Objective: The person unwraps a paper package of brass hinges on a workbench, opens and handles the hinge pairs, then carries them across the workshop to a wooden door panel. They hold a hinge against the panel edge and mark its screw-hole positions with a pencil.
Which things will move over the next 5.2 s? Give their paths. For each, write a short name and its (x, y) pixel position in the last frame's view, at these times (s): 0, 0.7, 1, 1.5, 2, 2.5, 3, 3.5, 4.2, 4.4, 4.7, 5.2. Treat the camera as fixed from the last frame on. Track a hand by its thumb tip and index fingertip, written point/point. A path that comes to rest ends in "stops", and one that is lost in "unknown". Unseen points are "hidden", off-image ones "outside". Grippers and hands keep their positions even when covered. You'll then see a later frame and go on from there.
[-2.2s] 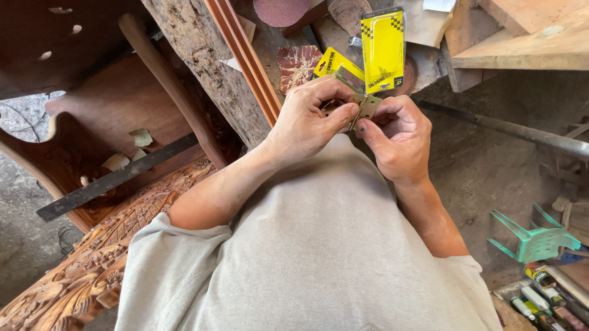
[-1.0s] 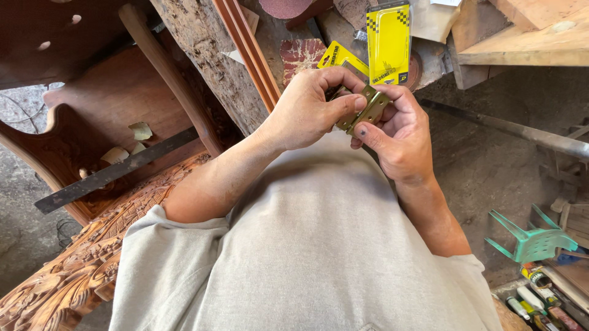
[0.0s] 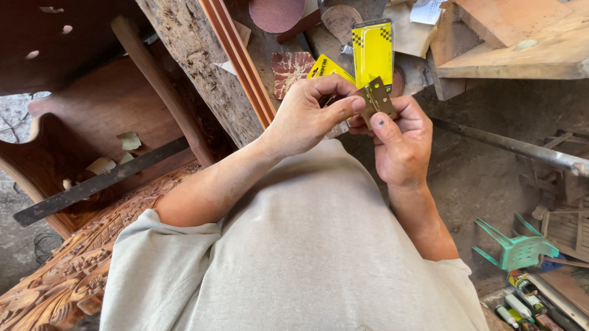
brass butt hinge: (375, 100) (361, 118) (360, 118) (359, 119) (360, 121) (361, 122) (364, 122) (365, 125) (361, 131) stops
brass butt hinge: hidden (327, 105) (326, 106) (329, 105) (330, 106) (332, 107) (337, 114) (335, 116) (333, 121) (333, 119) (335, 117) (335, 115)
left hand: (361, 105)/(360, 106) (354, 113)/(352, 110) (354, 112)/(352, 111) (354, 109)/(353, 112) (355, 112)/(351, 113) (357, 112)/(354, 114) (360, 125)/(356, 117) (360, 125)/(356, 119) (357, 131)/(354, 125) stops
right hand: (379, 117)/(378, 108) (369, 122)/(367, 115) (367, 123)/(366, 117) (369, 124)/(366, 121) (368, 125)/(366, 122) (370, 124)/(368, 123) (371, 128)/(372, 122) (368, 131)/(371, 127) (363, 138)/(367, 136) (364, 138)/(367, 136) (367, 135)/(367, 131) (361, 137)/(361, 135)

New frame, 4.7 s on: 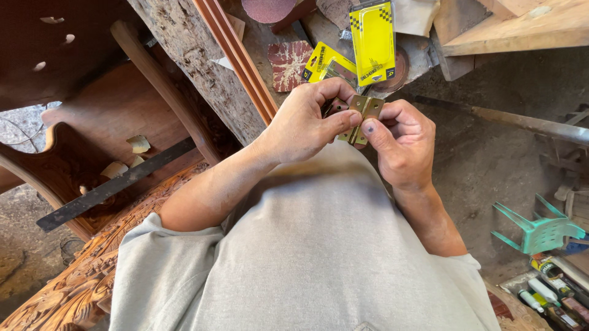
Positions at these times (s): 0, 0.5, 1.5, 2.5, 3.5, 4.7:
brass butt hinge: (361, 119) (358, 119) (388, 95) (367, 96) (370, 96) (377, 95)
brass butt hinge: (335, 107) (335, 104) (338, 109) (333, 94) (331, 93) (334, 121)
left hand: (358, 117)/(356, 112) (356, 116)/(355, 113) (371, 123)/(363, 99) (359, 98)/(352, 98) (366, 93)/(358, 100) (371, 87)/(368, 96)
right hand: (369, 122)/(369, 119) (363, 126)/(364, 123) (403, 101)/(412, 90) (370, 111)/(366, 118) (379, 111)/(367, 114) (396, 111)/(382, 130)

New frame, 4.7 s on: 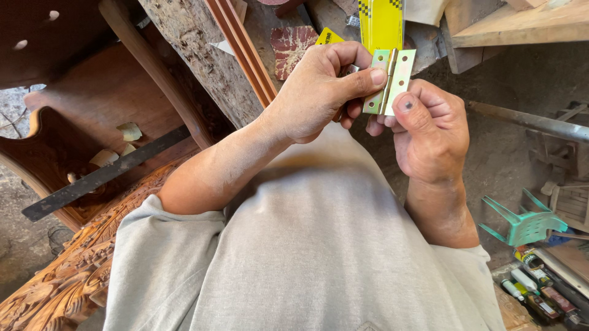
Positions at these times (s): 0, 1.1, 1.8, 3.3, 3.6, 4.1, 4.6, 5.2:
brass butt hinge: (389, 82) (388, 82) (337, 54) (451, 188) (468, 200) (552, 217) outside outside
brass butt hinge: (342, 109) (346, 109) (316, 83) (402, 173) hidden hidden hidden hidden
left hand: (384, 73)/(379, 83) (377, 85)/(379, 79) (333, 59)/(330, 60) (418, 172)/(421, 172) (462, 185)/(456, 186) (550, 219)/(544, 220) outside outside
right hand: (410, 99)/(392, 119) (382, 105)/(387, 92) (378, 93)/(383, 66) (452, 195)/(452, 188) (469, 206)/(469, 199) (546, 222)/(546, 219) (562, 191)/(557, 190) outside

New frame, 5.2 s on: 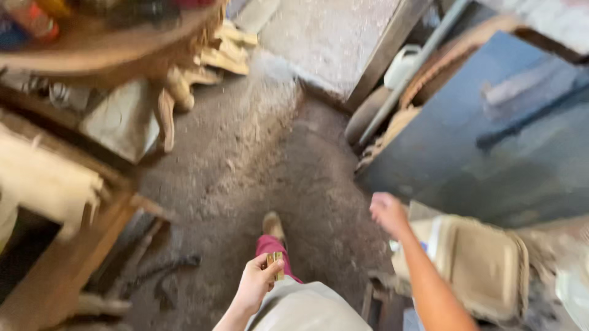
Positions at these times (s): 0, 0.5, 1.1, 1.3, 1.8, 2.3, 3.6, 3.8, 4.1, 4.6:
brass butt hinge: (275, 265) (295, 42) outside outside outside outside outside outside outside outside
left hand: (280, 256)/(280, 259) (299, 45)/(295, 49) outside outside outside outside outside outside outside outside
right hand: (373, 205)/(371, 199) (366, 43)/(365, 41) outside outside outside outside outside outside outside outside

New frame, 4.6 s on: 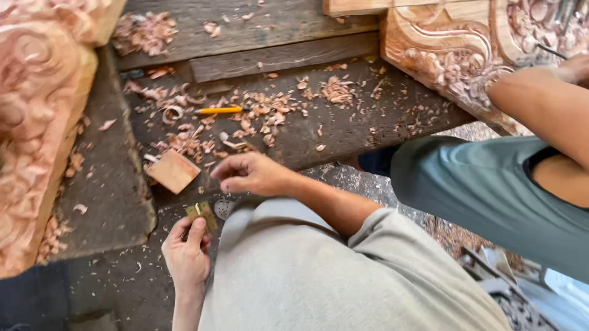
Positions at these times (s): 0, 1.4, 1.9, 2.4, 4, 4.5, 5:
brass butt hinge: (202, 217) (230, 238) (215, 246) (223, 256) outside outside outside
brass butt hinge: hidden (191, 238) (203, 251) (214, 272) outside outside outside
left hand: (201, 219)/(203, 217) (193, 243)/(195, 231) (205, 263)/(200, 248) (213, 286)/(207, 270) outside outside outside
right hand: (225, 188)/(214, 178) (230, 241)/(222, 234) (209, 261)/(199, 244) (219, 267)/(209, 264) outside unknown

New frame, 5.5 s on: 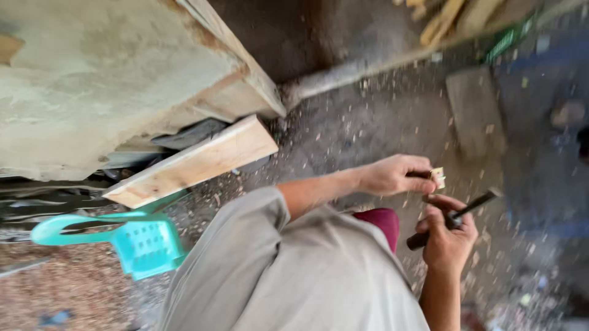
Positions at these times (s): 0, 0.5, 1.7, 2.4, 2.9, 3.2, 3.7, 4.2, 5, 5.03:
brass butt hinge: (438, 177) outside outside outside outside outside outside outside outside outside
brass butt hinge: (420, 174) outside outside outside outside outside outside outside outside outside
dark-handled chisel: (451, 219) outside outside outside outside outside outside outside outside outside
left hand: (432, 188)/(437, 186) outside outside outside outside outside outside outside outside outside
right hand: (431, 208)/(436, 201) outside outside outside outside outside outside outside outside outside

